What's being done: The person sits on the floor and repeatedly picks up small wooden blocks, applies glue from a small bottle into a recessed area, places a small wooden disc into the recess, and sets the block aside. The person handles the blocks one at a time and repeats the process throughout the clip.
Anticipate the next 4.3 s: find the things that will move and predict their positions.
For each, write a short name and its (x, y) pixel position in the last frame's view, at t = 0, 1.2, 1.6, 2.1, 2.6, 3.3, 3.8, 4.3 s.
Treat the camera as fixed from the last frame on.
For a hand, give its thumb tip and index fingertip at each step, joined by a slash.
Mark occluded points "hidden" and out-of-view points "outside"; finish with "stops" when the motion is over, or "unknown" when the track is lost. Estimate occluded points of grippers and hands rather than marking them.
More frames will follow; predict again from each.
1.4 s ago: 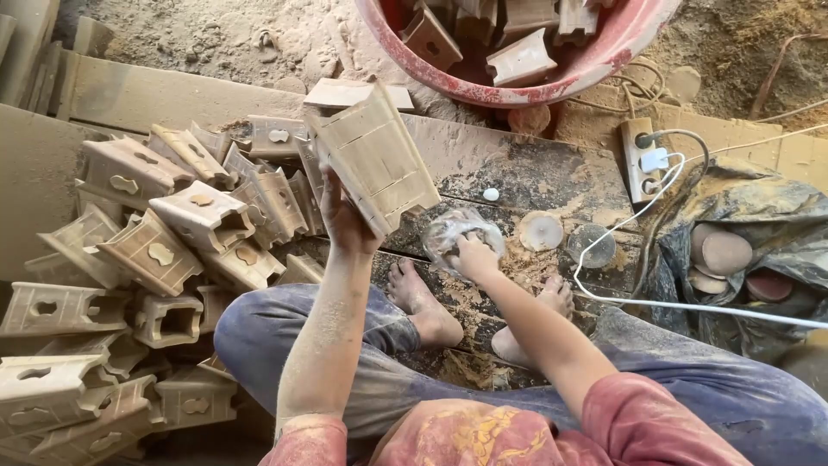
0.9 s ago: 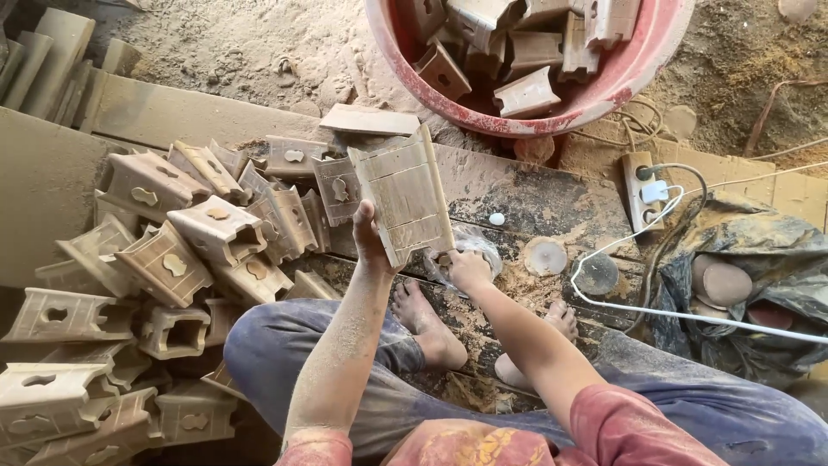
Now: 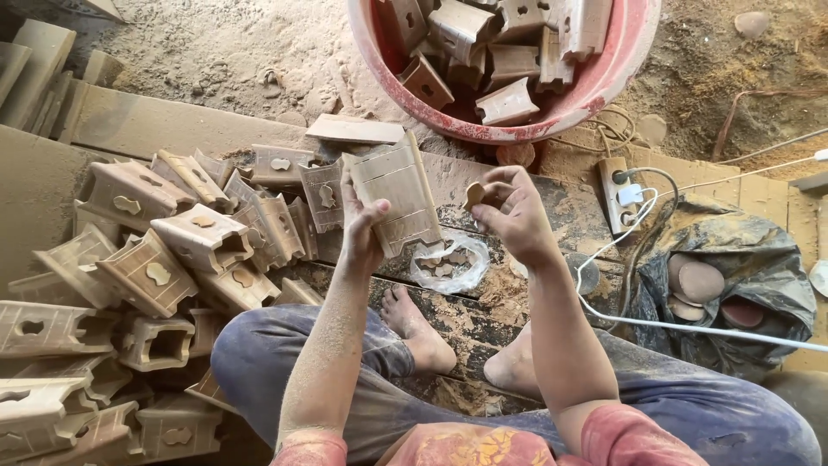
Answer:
hollow wooden block: (395, 194) (420, 211) (425, 209) (400, 194) (409, 191) (410, 196) stops
small white glue bottle: (482, 223) (482, 223) (482, 223) (482, 223) (485, 216) (459, 220) (461, 223) (457, 229)
small flat wooden cutout: (474, 194) (427, 219) (431, 216) (401, 199) (412, 196) (417, 203) stops
left hand: (385, 203)/(353, 159) (426, 226)/(388, 169) (430, 223)/(386, 153) (397, 200)/(368, 160) (414, 195)/(380, 165) (421, 209)/(379, 163) (427, 213)/(384, 162) (422, 209)/(384, 163)
right hand: (473, 207)/(485, 176) (427, 241)/(435, 199) (426, 239)/(436, 204) (515, 220)/(504, 200) (473, 217)/(477, 211) (430, 221)/(431, 198) (431, 218)/(433, 202) (428, 223)/(431, 212)

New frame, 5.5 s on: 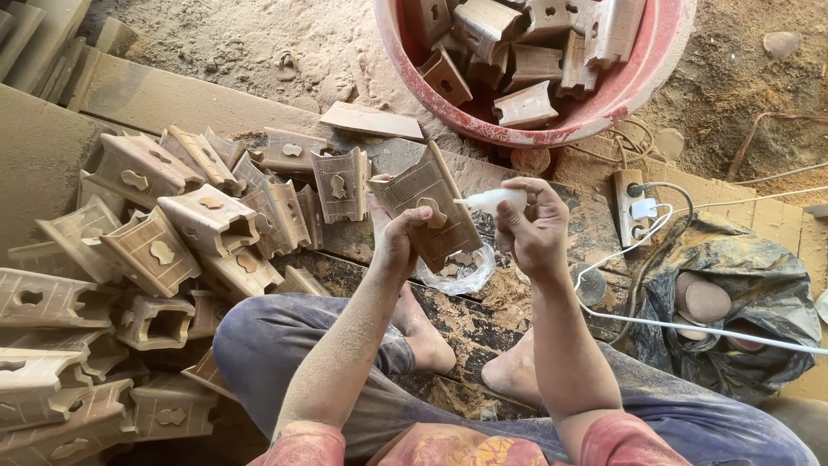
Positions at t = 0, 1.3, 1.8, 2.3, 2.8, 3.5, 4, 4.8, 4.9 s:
hollow wooden block: (427, 205) (440, 211) (442, 212) (442, 212) (442, 212) (443, 214) (445, 211) (424, 193) (423, 193)
small white glue bottle: (495, 201) (492, 211) (493, 212) (492, 214) (492, 213) (493, 214) (502, 207) (478, 204) (475, 205)
small flat wooden cutout: (431, 212) (445, 217) (447, 220) (448, 220) (446, 220) (449, 221) (450, 216) (440, 186) (440, 186)
left hand: (435, 213)/(397, 183) (448, 218)/(404, 190) (446, 219)/(410, 194) (449, 219)/(415, 194) (446, 216)/(414, 194) (449, 216)/(419, 196) (453, 223)/(421, 203) (422, 187)/(388, 187) (423, 186)/(389, 188)
right hand: (505, 201)/(506, 188) (494, 196)/(494, 197) (500, 197)/(499, 201) (490, 199)/(491, 201) (497, 198)/(497, 201) (494, 199)/(495, 201) (516, 193)/(514, 195) (464, 211)/(486, 197) (459, 212)/(481, 199)

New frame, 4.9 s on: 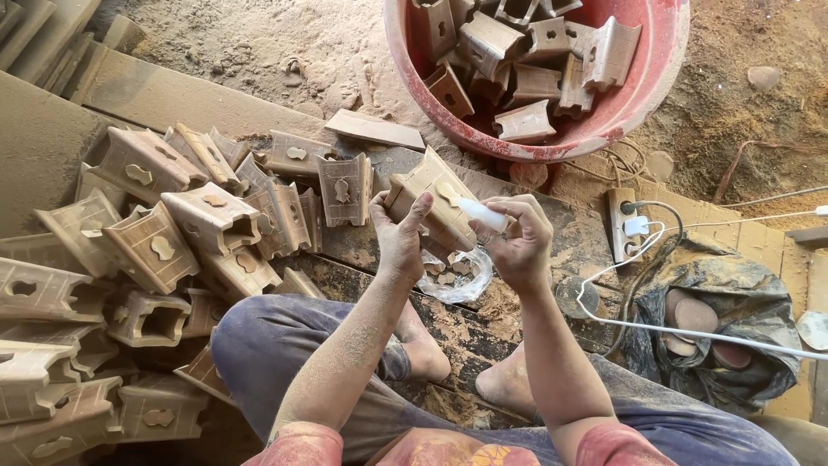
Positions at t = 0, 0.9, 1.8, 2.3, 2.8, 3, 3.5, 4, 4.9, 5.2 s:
hollow wooden block: (431, 201) (432, 204) (435, 205) (217, 197) (14, 203) (40, 193) (71, 207) (98, 198) (74, 189) (74, 189)
hollow wooden block: (524, 123) (524, 123) (524, 123) (524, 123) (524, 123) (524, 123) (524, 123) (524, 123) (513, 61) (509, 93)
small white glue bottle: (483, 214) (474, 222) (481, 214) (548, 173) (522, 219) (516, 222) (509, 223) stops
small flat wooden cutout: (448, 194) (448, 196) (448, 197) (220, 192) outside (28, 185) (68, 200) (81, 190) (77, 181) (77, 181)
left hand: (432, 193)/(397, 194) (433, 196)/(399, 198) (429, 195)/(399, 196) (166, 185)/(171, 170) outside outside (34, 200)/(16, 204) (111, 191)/(107, 216) (459, 167)/(448, 97) (519, 155)/(501, 108)
right hand: (467, 220)/(488, 208) (460, 220)/(480, 213) (470, 214)/(491, 207) (538, 180)/(552, 168) (512, 225)/(522, 220) (507, 231)/(514, 223) (517, 246)/(524, 216) (571, 82)/(589, 77) (540, 61)/(548, 52) (528, 112)/(542, 95)

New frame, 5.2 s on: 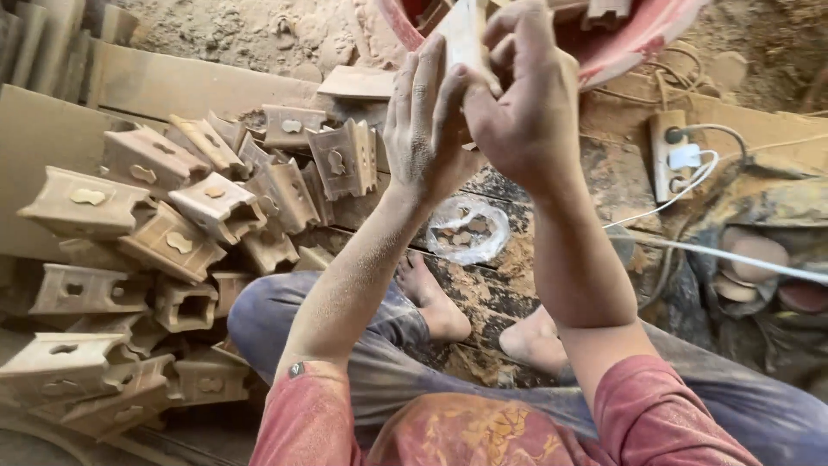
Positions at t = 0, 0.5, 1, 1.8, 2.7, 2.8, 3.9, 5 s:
hollow wooden block: (463, 45) (369, 140) (381, 152) (431, 187) (443, 190) stops
small flat wooden cutout: hidden hidden hidden (461, 204) (435, 191) (438, 194) (442, 199) (442, 201)
left hand: (500, 114)/(452, 69) (355, 165)/(355, 183) (372, 172)/(353, 132) (421, 208)/(383, 126) (442, 219)/(401, 130) (444, 220)/(404, 132) (436, 214)/(393, 128) (439, 212)/(398, 130)
right hand: (481, 70)/(491, 49) (454, 232)/(457, 228) (465, 235)/(469, 236) (459, 221)/(466, 191) (439, 195)/(440, 171) (445, 198)/(440, 176) (449, 216)/(449, 183) (446, 221)/(450, 189)

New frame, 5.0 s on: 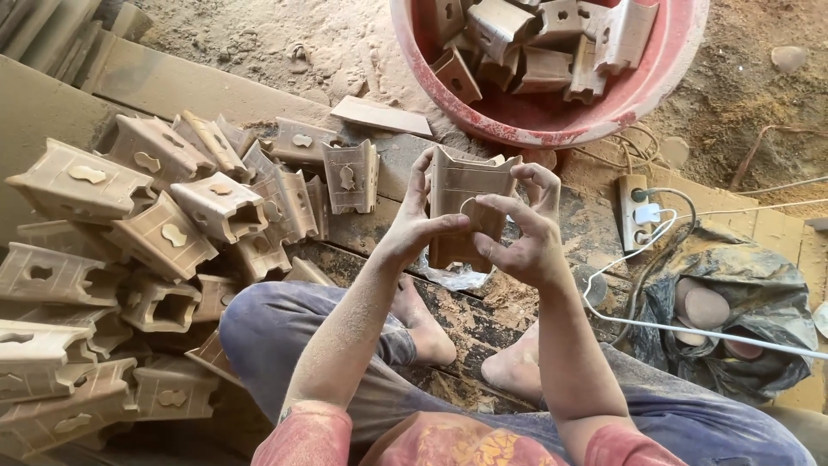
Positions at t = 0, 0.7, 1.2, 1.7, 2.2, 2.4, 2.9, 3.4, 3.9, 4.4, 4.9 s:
hollow wooden block: (468, 207) (468, 209) (468, 210) (469, 207) (444, 179) (444, 175) (442, 184) (444, 193) stops
small white glue bottle: (517, 213) (517, 213) (517, 213) (517, 213) (517, 213) (522, 210) (522, 175) (472, 205) (473, 211) stops
small flat wooden cutout: (474, 212) (471, 213) (471, 213) (468, 212) (446, 184) (446, 179) (442, 188) (445, 197) (450, 201) stops
left hand: (470, 222)/(436, 148) (471, 217)/(437, 149) (473, 221)/(438, 152) (473, 216)/(435, 151) (454, 184)/(407, 140) (454, 180)/(410, 141) (442, 188)/(410, 158) (442, 193)/(410, 177) (451, 199)/(415, 175) (453, 201)/(419, 180) (453, 202)/(420, 183)
right hand: (474, 231)/(483, 201) (470, 230)/(479, 200) (475, 232)/(482, 205) (500, 216)/(528, 171) (503, 235)/(525, 207) (505, 216)/(514, 210) (525, 193)/(524, 178) (498, 201)/(512, 190) (495, 204)/(516, 194) (498, 203)/(528, 194) (495, 204)/(524, 195)

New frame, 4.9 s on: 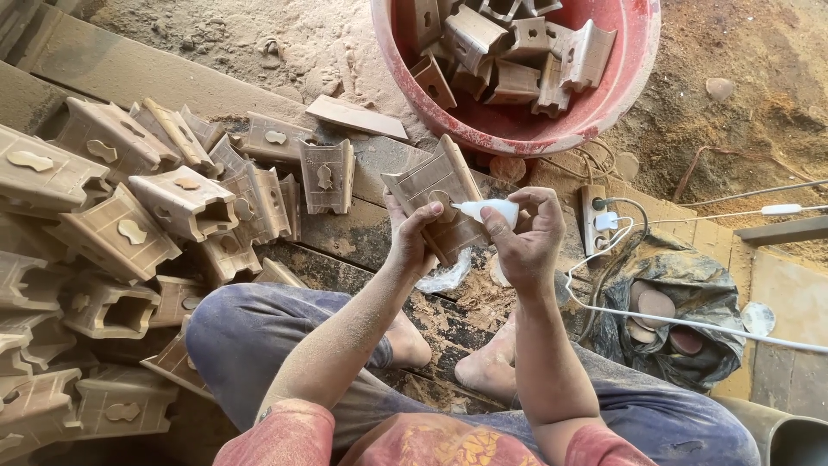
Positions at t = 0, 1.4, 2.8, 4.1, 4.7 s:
hollow wooden block: (38, 170) (38, 170) (38, 170) outside outside
hollow wooden block: (437, 199) (437, 186) (436, 186) (32, 163) (32, 163)
small white glue bottle: (490, 212) (477, 207) (475, 203) (491, 208) (500, 227)
small flat wooden cutout: (441, 206) (448, 180) (448, 180) outside outside
left hand: (442, 205)/(408, 186) (435, 180)/(398, 163) (437, 181)/(400, 170) outside outside
right hand: (485, 208)/(513, 200) (465, 210)/(489, 200) (466, 203)/(485, 199) (488, 216)/(498, 209) (491, 239)/(504, 222)

